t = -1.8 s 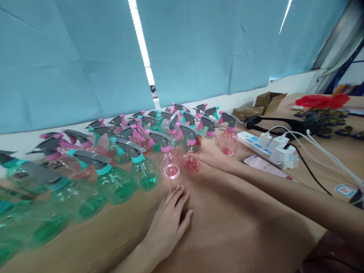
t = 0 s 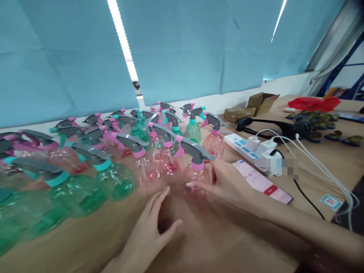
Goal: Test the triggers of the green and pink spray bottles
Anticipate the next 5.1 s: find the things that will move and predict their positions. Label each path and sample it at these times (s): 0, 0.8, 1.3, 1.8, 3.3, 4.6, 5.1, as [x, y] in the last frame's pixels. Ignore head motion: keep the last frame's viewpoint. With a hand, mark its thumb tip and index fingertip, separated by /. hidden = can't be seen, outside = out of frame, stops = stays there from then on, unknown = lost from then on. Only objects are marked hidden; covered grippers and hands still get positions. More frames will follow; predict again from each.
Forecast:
pink spray bottle with grey head: [197, 175] [136, 242] [132, 232] [140, 222] [149, 218] [139, 222] [134, 224]
left hand: [173, 217]/[170, 191] [157, 269]/[150, 217] [155, 268]/[145, 213] [153, 248]/[151, 213] [153, 247]/[153, 216] [152, 247]/[154, 220] [152, 248]/[154, 220]
right hand: [191, 184]/[200, 171] [93, 261]/[113, 223] [123, 228]/[119, 234] [144, 202]/[151, 207] [142, 201]/[149, 205] [146, 204]/[151, 206] [146, 203]/[155, 210]

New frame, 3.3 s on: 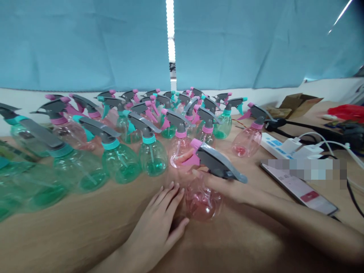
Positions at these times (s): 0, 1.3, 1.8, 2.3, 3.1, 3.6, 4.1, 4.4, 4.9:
right hand: [192, 173]/[194, 179] [201, 176]/[205, 178] [204, 175]/[217, 181] [200, 174]/[198, 182] [196, 175]/[193, 183] [196, 175]/[195, 183] [199, 175]/[199, 183] [204, 179]/[206, 181] [206, 174]/[219, 175]

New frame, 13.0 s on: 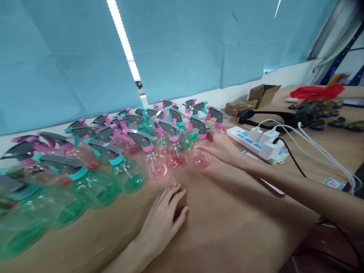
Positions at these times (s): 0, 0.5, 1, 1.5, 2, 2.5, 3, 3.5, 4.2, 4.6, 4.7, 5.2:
pink spray bottle with grey head: [201, 146] [197, 141] stops
pink spray bottle with grey head: [219, 127] [219, 127] [219, 127] [217, 132] [226, 132] [194, 180] [143, 221] [144, 225] [163, 200] [160, 200] [160, 199] [156, 200]
left hand: [183, 207]/[186, 193] [189, 200]/[192, 187] [189, 199]/[192, 185] [208, 197]/[211, 182] [208, 200]/[212, 184] [183, 221]/[176, 192] [153, 246]/[137, 209] [161, 249]/[144, 204] [160, 235]/[156, 204] stops
right hand: [197, 146]/[202, 136] [194, 138]/[198, 129] [196, 141]/[199, 128] [218, 132]/[223, 123] [221, 135]/[226, 127] [191, 195]/[189, 172] [122, 264]/[124, 230] [114, 220]/[115, 220] [151, 183]/[155, 183] [146, 186]/[153, 185] [144, 186]/[152, 185] [143, 187]/[148, 186]

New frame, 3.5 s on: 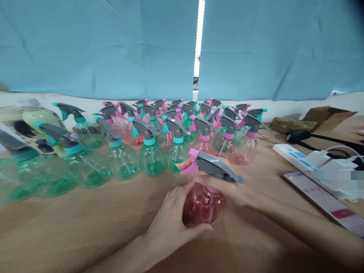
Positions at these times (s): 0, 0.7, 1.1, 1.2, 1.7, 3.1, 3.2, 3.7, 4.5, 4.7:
pink spray bottle with grey head: [205, 196] [224, 180] [226, 178] [226, 177] [226, 176] [226, 178] stops
left hand: [209, 224]/[196, 181] [201, 214]/[200, 186] [201, 214]/[200, 187] [201, 214]/[200, 186] [201, 214]/[199, 187] stops
right hand: [197, 178]/[200, 178] [215, 162]/[218, 164] [214, 163]/[221, 165] [213, 162]/[219, 163] [215, 162]/[222, 162] [222, 167]/[224, 166] [221, 169]/[226, 169] [222, 166]/[233, 168] [220, 168]/[213, 165] [222, 168]/[217, 167]

